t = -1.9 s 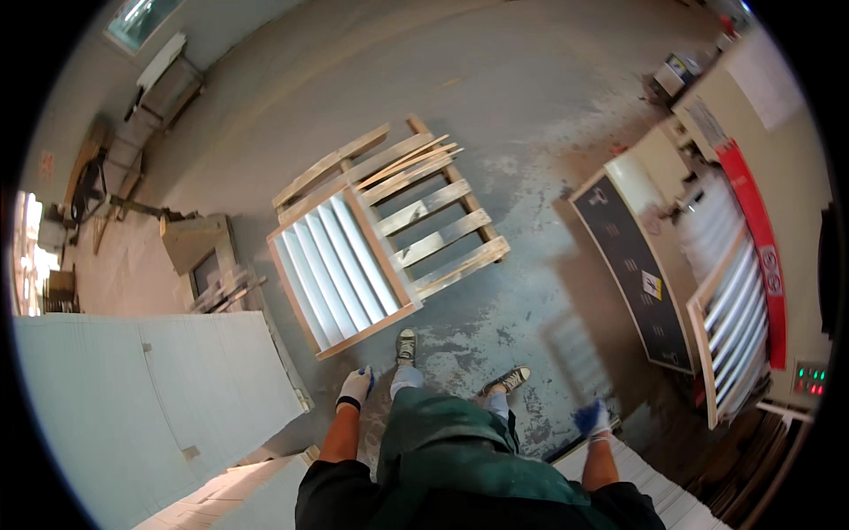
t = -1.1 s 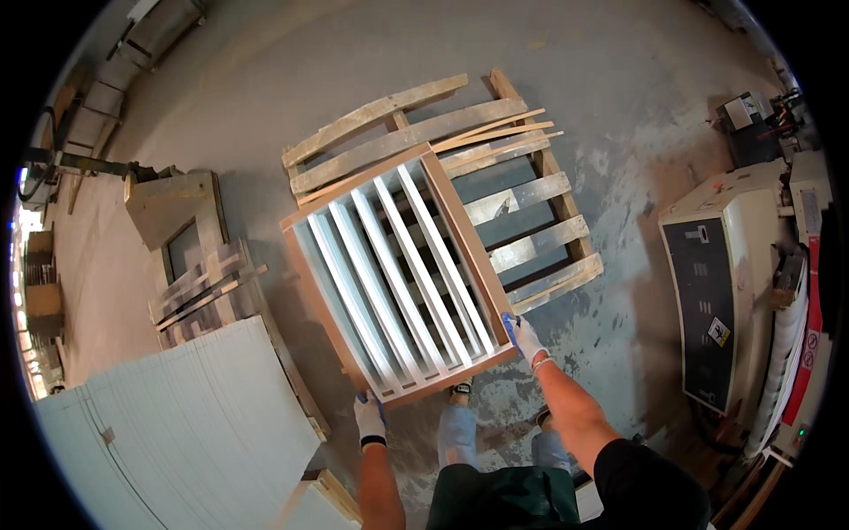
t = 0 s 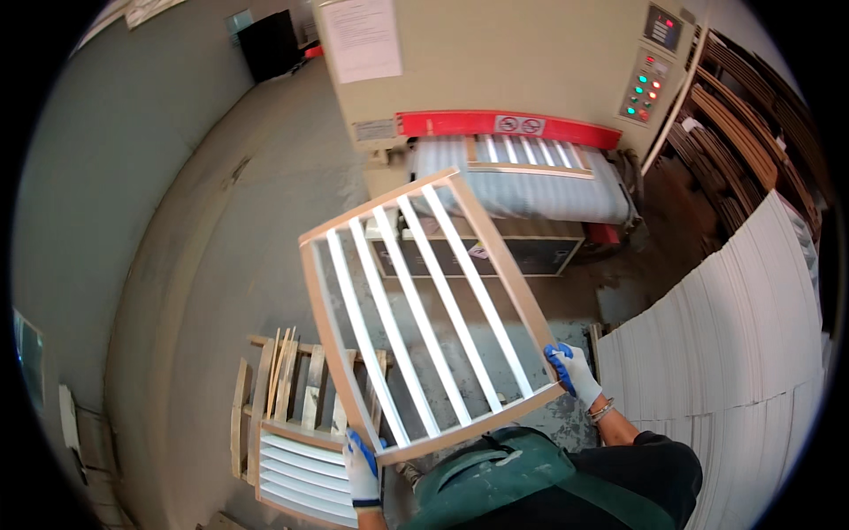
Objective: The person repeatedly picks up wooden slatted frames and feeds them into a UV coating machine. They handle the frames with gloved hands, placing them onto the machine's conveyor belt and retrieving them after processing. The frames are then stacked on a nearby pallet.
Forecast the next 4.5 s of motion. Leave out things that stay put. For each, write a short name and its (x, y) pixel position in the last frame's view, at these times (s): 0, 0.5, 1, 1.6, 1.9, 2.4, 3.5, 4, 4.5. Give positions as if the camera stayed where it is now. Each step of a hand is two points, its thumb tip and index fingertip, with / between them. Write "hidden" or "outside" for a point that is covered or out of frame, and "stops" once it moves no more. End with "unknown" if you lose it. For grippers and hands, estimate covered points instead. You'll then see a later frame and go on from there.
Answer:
wooden frame with white slats: (424, 311) (534, 251) (531, 221) (527, 205) (527, 208) (530, 218) (553, 252) stops
wooden frame with white slats: hidden hidden hidden (538, 175) (552, 157) stops
left hand: (367, 442)/(352, 432) (445, 332)/(426, 326) (446, 296)/(454, 323) (445, 273)/(459, 293) (437, 269)/(453, 283) (449, 299)/(444, 296) (462, 343)/(457, 346) (463, 346)/(458, 344) (462, 341)/(458, 351)
right hand: (546, 351)/(549, 361) (618, 309)/(610, 318) (613, 275)/(606, 289) (611, 257)/(602, 266) (613, 253)/(602, 258) (611, 272)/(607, 279) (630, 317)/(624, 324) stops

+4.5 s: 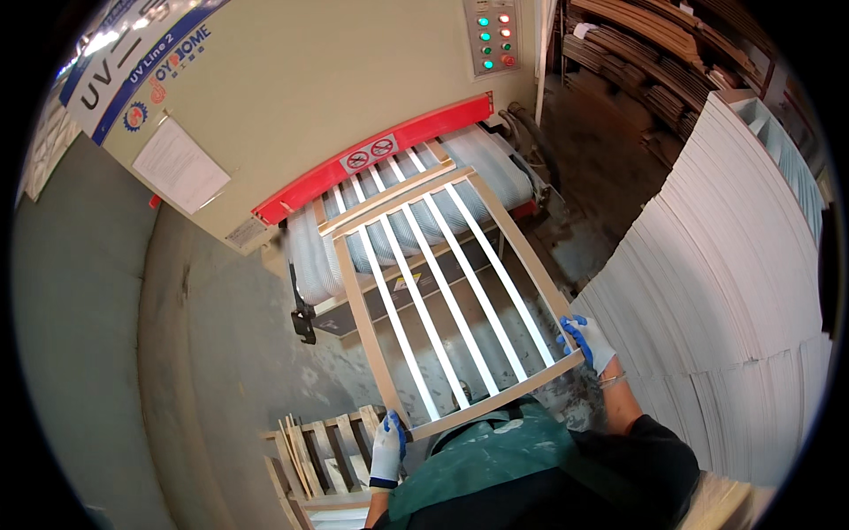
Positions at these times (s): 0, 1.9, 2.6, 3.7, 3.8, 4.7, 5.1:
wooden frame with white slats: (444, 297) (391, 189) (391, 189) (391, 189) (391, 189) (391, 189) hidden
wooden frame with white slats: (340, 519) (340, 519) outside (324, 448) (334, 418) (417, 275) (389, 265)
left hand: (395, 417)/(399, 423) outside outside (369, 529)/(373, 522) (358, 510)/(362, 503) (367, 388)/(371, 390) (361, 373)/(385, 387)
right hand: (564, 318)/(562, 326) (514, 333)/(516, 345) (387, 498)/(391, 487) (450, 429)/(450, 423) (480, 401)/(480, 397) (536, 289)/(535, 301) (532, 266)/(532, 280)

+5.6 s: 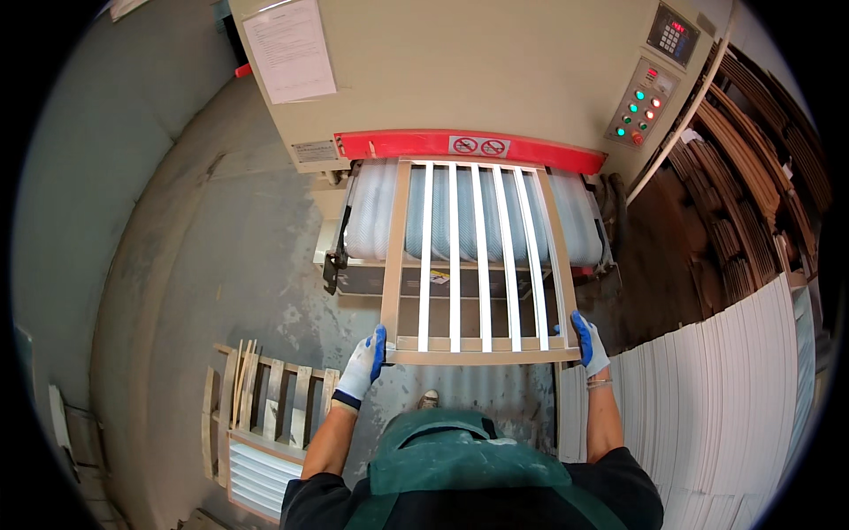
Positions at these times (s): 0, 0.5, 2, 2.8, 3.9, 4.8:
wooden frame with white slats: (479, 257) (488, 266) (500, 331) (496, 319) (491, 256) (495, 190)
wooden frame with white slats: (479, 250) (524, 231) (524, 231) (524, 231) hidden hidden
left hand: (383, 330)/(390, 342) (380, 339)/(392, 352) (388, 415)/(387, 413) (392, 406)/(389, 410) (367, 422)/(376, 424) outside
right hand: (577, 313)/(565, 317) (568, 330)/(564, 329) (577, 396)/(570, 396) (582, 380)/(570, 382) (579, 309)/(568, 311) (407, 426)/(412, 435)

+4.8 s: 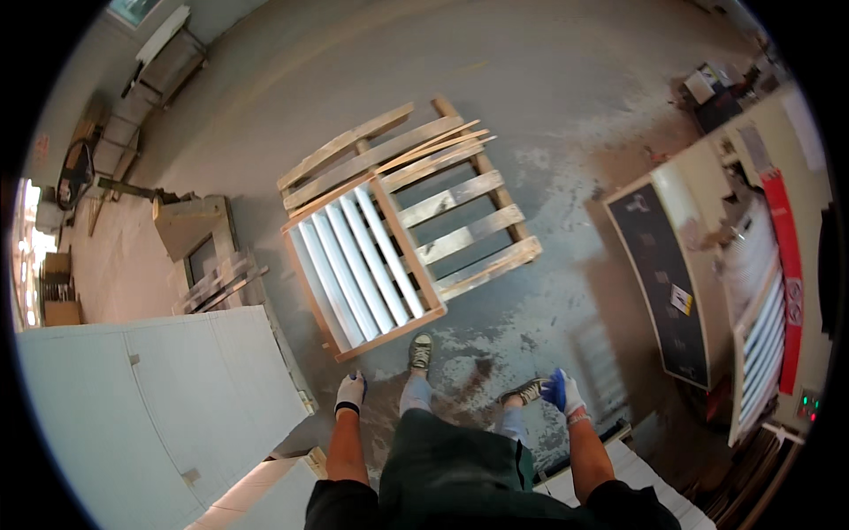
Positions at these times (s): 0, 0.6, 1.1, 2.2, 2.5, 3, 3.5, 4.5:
wooden frame with white slats: (361, 266) (350, 256) (354, 258) (739, 396) (747, 393) (762, 369) (761, 358) (733, 397)
left hand: (364, 377)/(356, 372) (332, 345)/(340, 352) (315, 342)/(332, 346) (655, 348)/(645, 333) (693, 342)/(673, 339) (702, 332)/(672, 349) (692, 322)/(699, 301) (651, 374)/(658, 361)
right hand: (560, 368)/(548, 376) (435, 293)/(445, 295) (430, 283)/(436, 287) (686, 475)/(676, 475) (695, 467)/(685, 467) (713, 450)/(706, 447) (725, 448)/(721, 437) (689, 479)/(681, 477)

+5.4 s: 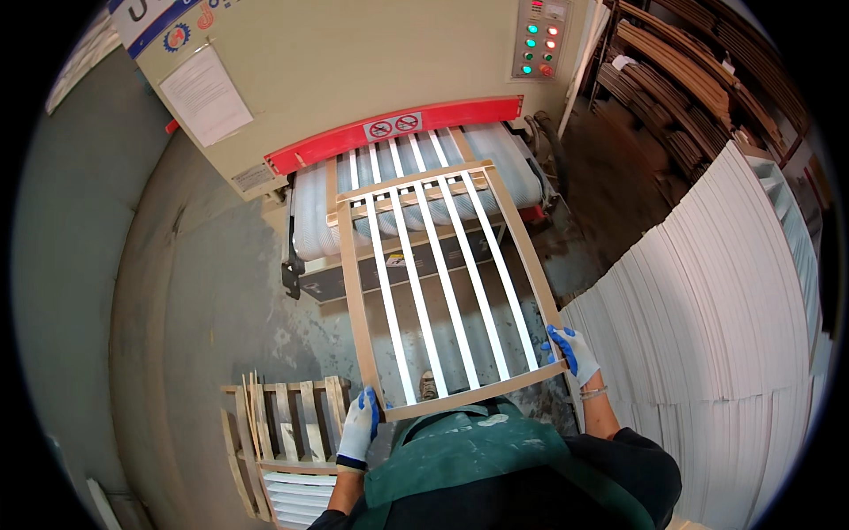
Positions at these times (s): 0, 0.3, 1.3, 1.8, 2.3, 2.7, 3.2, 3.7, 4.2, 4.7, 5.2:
wooden frame with white slats: (442, 285) (441, 284) (432, 254) (431, 228) (416, 217) (413, 169) stops
wooden frame with white slats: (302, 498) (302, 498) (302, 498) (302, 498) (302, 498) (302, 498) (317, 498) (312, 497) (304, 490) (341, 357) (427, 283)
left hand: (372, 405)/(369, 391) (371, 399)/(371, 391) (360, 356)/(363, 363) (353, 380)/(367, 382) (369, 460)/(375, 459) (385, 526)/(377, 519) outside outside (326, 528)/(334, 519) (313, 477)/(322, 474) (341, 386)/(339, 380)
right hand: (553, 329)/(548, 333) (554, 330)/(548, 332) (541, 282)/(534, 295) (533, 255)/(525, 264) (533, 226)/(524, 231) (526, 332)/(529, 324) (353, 460)/(360, 454) (339, 466)/(349, 459) (325, 472)/(340, 472) (464, 396)/(466, 398) (538, 336)/(533, 342)

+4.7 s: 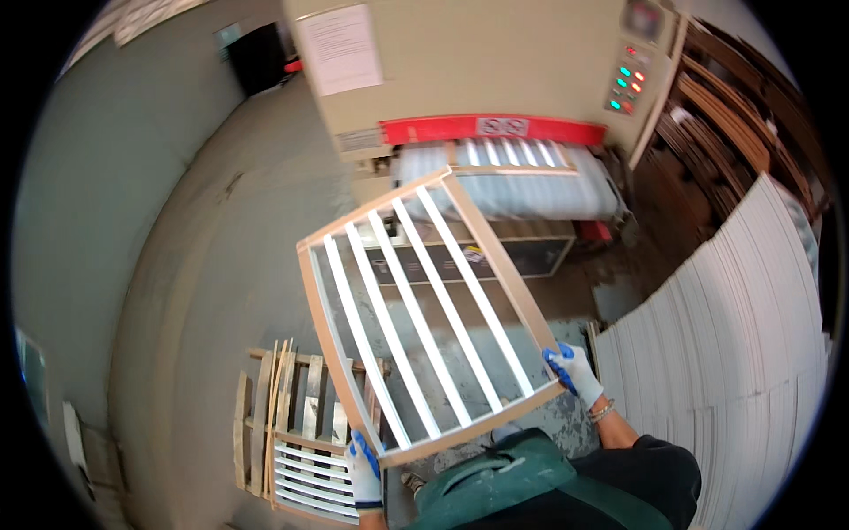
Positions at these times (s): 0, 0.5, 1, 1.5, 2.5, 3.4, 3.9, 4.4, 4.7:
wooden frame with white slats: (424, 311) (515, 258) (514, 236) (513, 217) (522, 250) (529, 269) (528, 269) (524, 267) (524, 255)
wooden frame with white slats: hidden hidden hidden (537, 173) (552, 149) stops
left hand: (359, 437)/(365, 438) (423, 337)/(419, 333) (432, 293)/(437, 320) (427, 277)/(438, 302) (440, 334)/(434, 326) (455, 352)/(451, 361) (453, 359)/(448, 363) (449, 347)/(445, 356) (442, 332)/(439, 340)
right hand: (547, 354)/(547, 358) (607, 313)/(601, 320) (600, 278)/(594, 287) (603, 261)/(593, 263) (610, 299)/(604, 301) (619, 324)/(612, 325) (620, 324)/(611, 326) (615, 318)/(607, 324) (616, 302)/(607, 310)

